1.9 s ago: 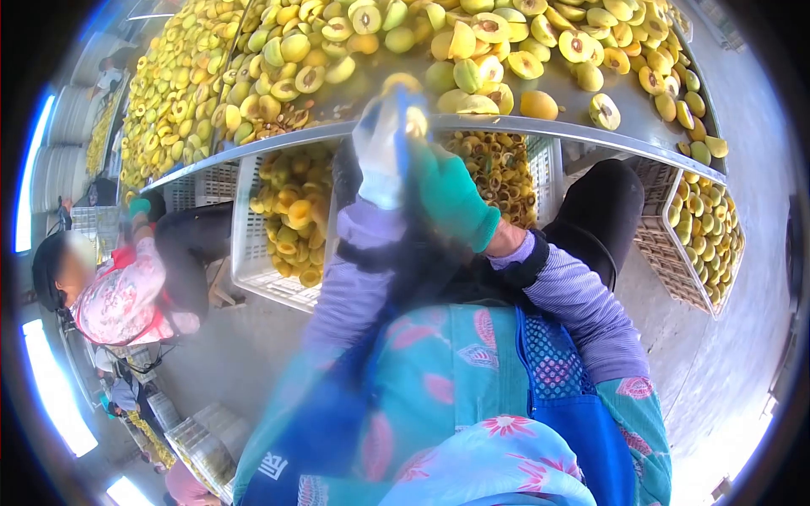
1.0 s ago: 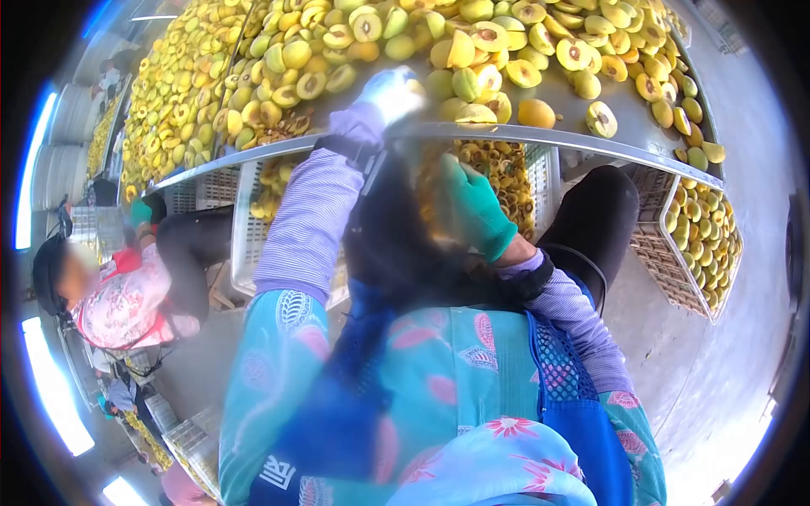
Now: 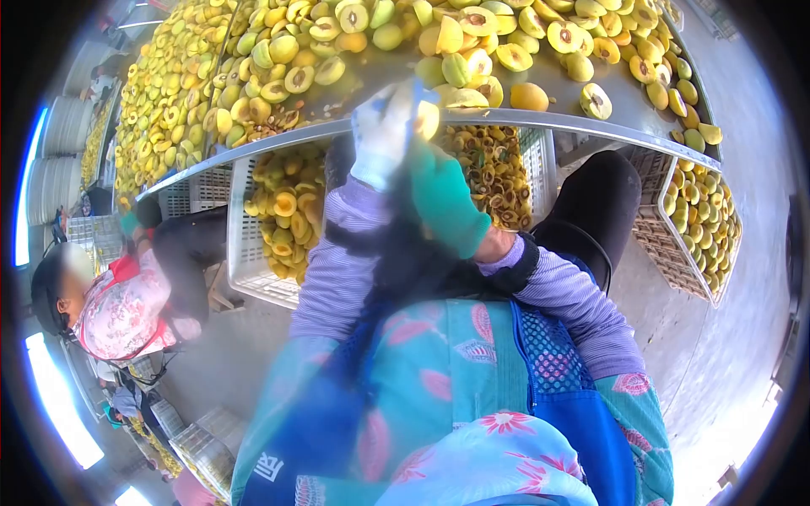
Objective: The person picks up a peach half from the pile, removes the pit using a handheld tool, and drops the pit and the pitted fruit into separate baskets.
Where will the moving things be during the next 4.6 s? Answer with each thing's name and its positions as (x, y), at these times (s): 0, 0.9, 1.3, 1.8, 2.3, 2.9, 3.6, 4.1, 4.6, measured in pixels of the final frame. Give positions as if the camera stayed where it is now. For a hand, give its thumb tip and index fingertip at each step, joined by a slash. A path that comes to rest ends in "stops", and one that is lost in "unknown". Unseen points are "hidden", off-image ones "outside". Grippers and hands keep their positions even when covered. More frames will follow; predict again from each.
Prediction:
wooden-handled pitting tool: hidden hidden hidden hidden (431, 201) (441, 209) (359, 206) (436, 191) hidden
yellow-green peach half: (329, 71) (348, 79) (394, 102) (404, 109) (425, 121) (439, 134) (326, 152) hidden hidden
yellow-green peach half: (299, 78) (299, 78) (299, 78) (299, 78) (299, 78) (299, 78) (299, 78) (310, 68) (390, 88)
left hand: (423, 99)/(424, 83) (364, 83)/(349, 75) (407, 107)/(390, 69) (421, 109)/(413, 82) (438, 115)/(438, 107) (443, 102)/(457, 120) (317, 129)/(341, 126) (329, 81)/(310, 70) (395, 86)/(396, 75)
right hand: (419, 144)/(408, 162) (425, 135)/(420, 148) (404, 123)/(404, 137) (410, 132)/(406, 147) (421, 140)/(399, 153) (445, 145)/(424, 183) (349, 158)/(362, 204) (420, 177)/(410, 168) (393, 122)/(398, 139)

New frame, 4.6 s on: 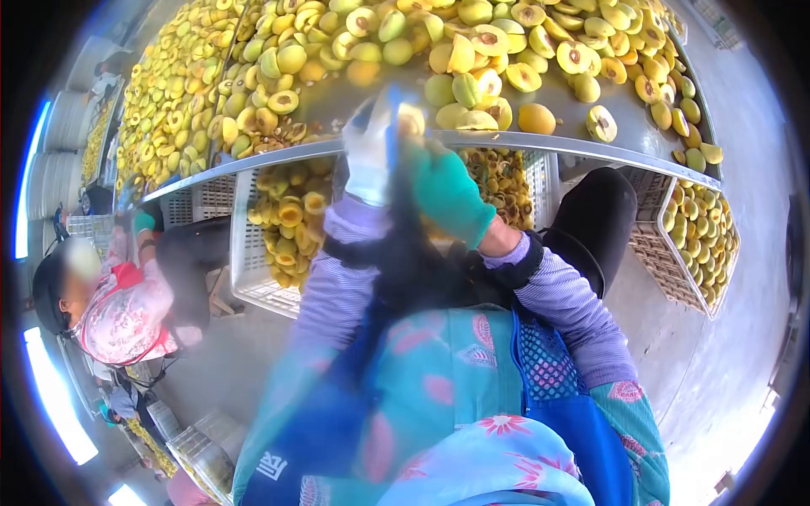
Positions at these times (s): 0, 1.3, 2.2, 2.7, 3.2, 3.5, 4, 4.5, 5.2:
wooden-handled pitting tool: hidden (450, 205) hidden hidden (422, 216) (430, 209) (441, 217) (432, 219) (417, 224)
yellow-green peach half: (410, 121) (429, 133) hidden hidden hidden hidden hidden hidden hidden
yellow peach half: (283, 101) (283, 101) (369, 134) (412, 146) (414, 147) (413, 148) hidden hidden hidden
orange-yellow peach half: hidden hidden (268, 117) (268, 117) (268, 117) (268, 117) (273, 110) (370, 134) (418, 145)
left hand: (409, 110)/(410, 98) (421, 118)/(431, 117) (385, 140)/(376, 107) (412, 132)/(413, 128) (426, 127)/(427, 118) (403, 113)/(430, 126) (279, 110)/(273, 92) (383, 134)/(367, 107) (411, 121)/(415, 115)
right hand: (407, 147)/(409, 162) (440, 145)/(443, 187) (377, 157)/(388, 161) (409, 167)/(396, 195) (425, 152)/(406, 191) (421, 155)/(415, 199) (436, 177)/(426, 199) (373, 160)/(384, 167) (413, 154)/(409, 192)

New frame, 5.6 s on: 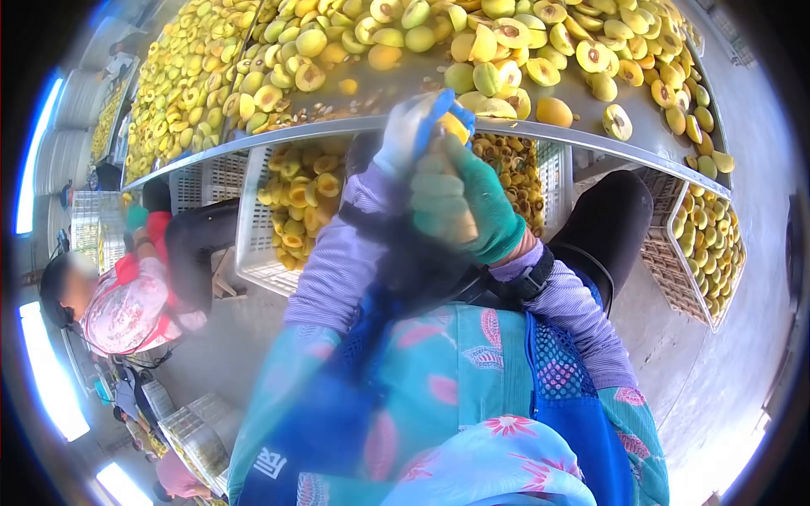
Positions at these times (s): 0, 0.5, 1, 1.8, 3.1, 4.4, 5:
wooden-handled pitting tool: (453, 192) (429, 203) (449, 191) (447, 195) hidden (641, 33) outside
orange-yellow peach half: (452, 128) (359, 155) hidden hidden hidden hidden hidden
yellow peach half: (310, 77) (310, 77) (325, 74) (434, 120) hidden hidden hidden
left hand: (450, 93)/(462, 114) (360, 135)/(373, 134) (334, 75)/(319, 69) (432, 108)/(441, 106) (299, 152)/(283, 151) outside (330, 47)/(317, 51)
right hand: (450, 134)/(451, 170) (426, 158)/(429, 200) (444, 164)/(434, 170) (434, 139)/(429, 169) (498, 173)/(484, 186) (630, 26)/(624, 28) outside

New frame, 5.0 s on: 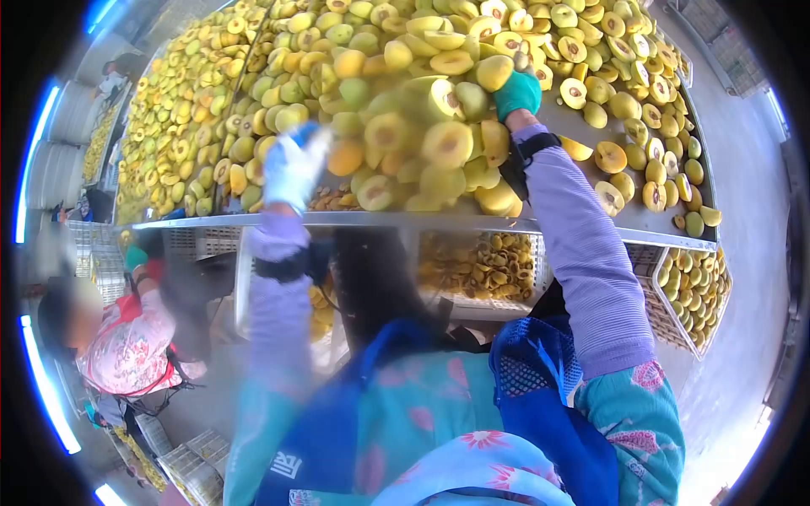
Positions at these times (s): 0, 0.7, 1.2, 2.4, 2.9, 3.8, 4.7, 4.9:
wooden-handled pitting tool: (520, 63) hidden hidden (449, 330) hidden hidden (439, 337) (450, 328)
yellow peach half: hidden (413, 223) (414, 248) (420, 238) hidden hidden hidden hidden
yellow peach half: hidden hidden hidden (371, 212) (380, 178) (414, 244) (440, 241) (406, 250)
left hand: (326, 133)/(312, 132) (411, 224)/(409, 200) (398, 228)/(409, 220) (405, 232)/(413, 216) (395, 197)/(376, 164) (427, 244)/(426, 234) (438, 224)/(446, 225) (415, 251)/(410, 239)
right hand: (491, 60)/(515, 55) (420, 271)/(435, 264) (411, 283)/(429, 281) (438, 280)/(434, 321) (440, 275)/(443, 269) (419, 274)/(432, 273) (436, 279)/(417, 310) (452, 273)/(439, 318)

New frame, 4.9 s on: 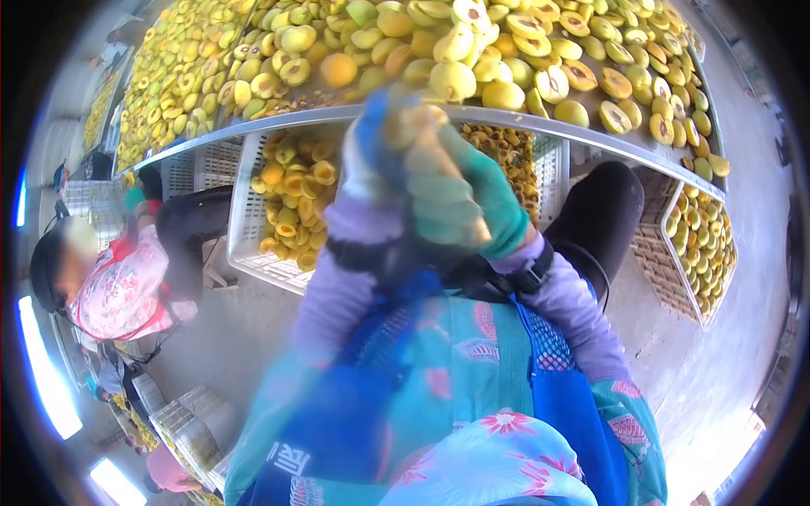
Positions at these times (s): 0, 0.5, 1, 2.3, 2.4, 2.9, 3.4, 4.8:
orange-yellow peach half: (338, 71) (328, 68) (410, 97) (463, 110) (460, 116) (415, 129) hidden hidden
yellow peach half: hidden hidden hidden hidden hidden hidden (370, 75) (458, 101)
left hand: (417, 116)/(413, 110) (306, 49)/(335, 50) (419, 86)/(421, 85) (465, 95)/(469, 92) (465, 87)/(474, 97) (421, 116)/(420, 112) (374, 72)/(374, 65) (456, 90)/(458, 77)
right hand: (455, 121)/(441, 160) (423, 125)/(419, 140) (421, 119)/(422, 133) (460, 119)/(445, 149) (459, 119)/(443, 149) (458, 134)/(460, 176) (453, 119)/(442, 135) (453, 127)/(441, 136)

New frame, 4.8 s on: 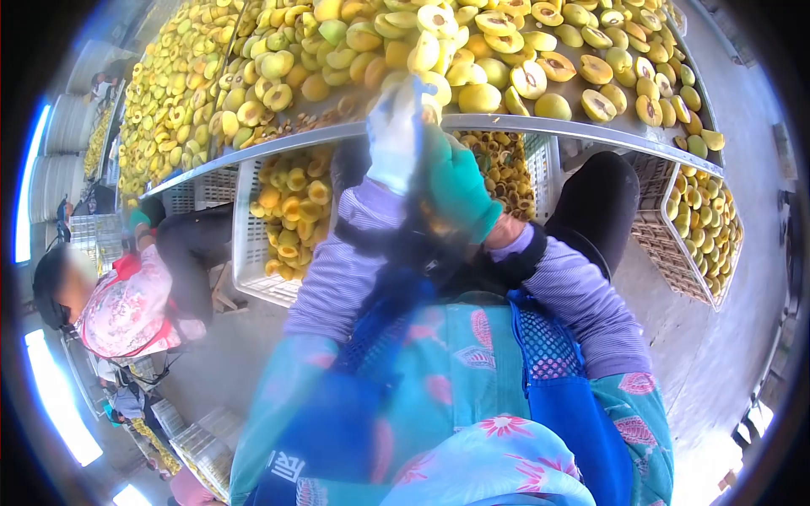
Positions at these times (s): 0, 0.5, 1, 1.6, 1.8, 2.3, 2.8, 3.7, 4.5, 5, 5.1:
wooden-handled pitting tool: hidden hidden (455, 195) (441, 206) (437, 202) (430, 193) (421, 183) hidden (412, 219) (453, 193) (465, 179)
yellow peach half: (428, 111) (441, 106) (442, 124) hidden hidden hidden hidden hidden hidden hidden hidden
yellow peach half: (316, 87) (316, 87) (316, 87) (318, 84) (322, 95) (397, 105) (412, 117) hidden hidden hidden hidden
yellow peach half: hidden hidden hidden hidden hidden hidden hidden (343, 109) (402, 136) hidden hidden
left hand: (424, 100)/(426, 87) (437, 94)/(442, 86) (434, 89)/(451, 106) (324, 88)/(303, 72) (311, 94)/(326, 78) (407, 112)/(382, 70) (398, 91)/(418, 96) (348, 104)/(345, 85) (411, 133)/(415, 121) (403, 64)/(384, 47) (437, 47)/(425, 31)
right hand: (423, 139)/(416, 149) (441, 123)/(418, 159) (447, 131)/(444, 167) (442, 157)/(427, 173) (407, 127)/(401, 149) (398, 131)/(396, 140) (411, 125)/(398, 158) (362, 129)/(375, 137) (395, 148)/(388, 192) (455, 163)/(439, 166) (459, 148)/(448, 138)

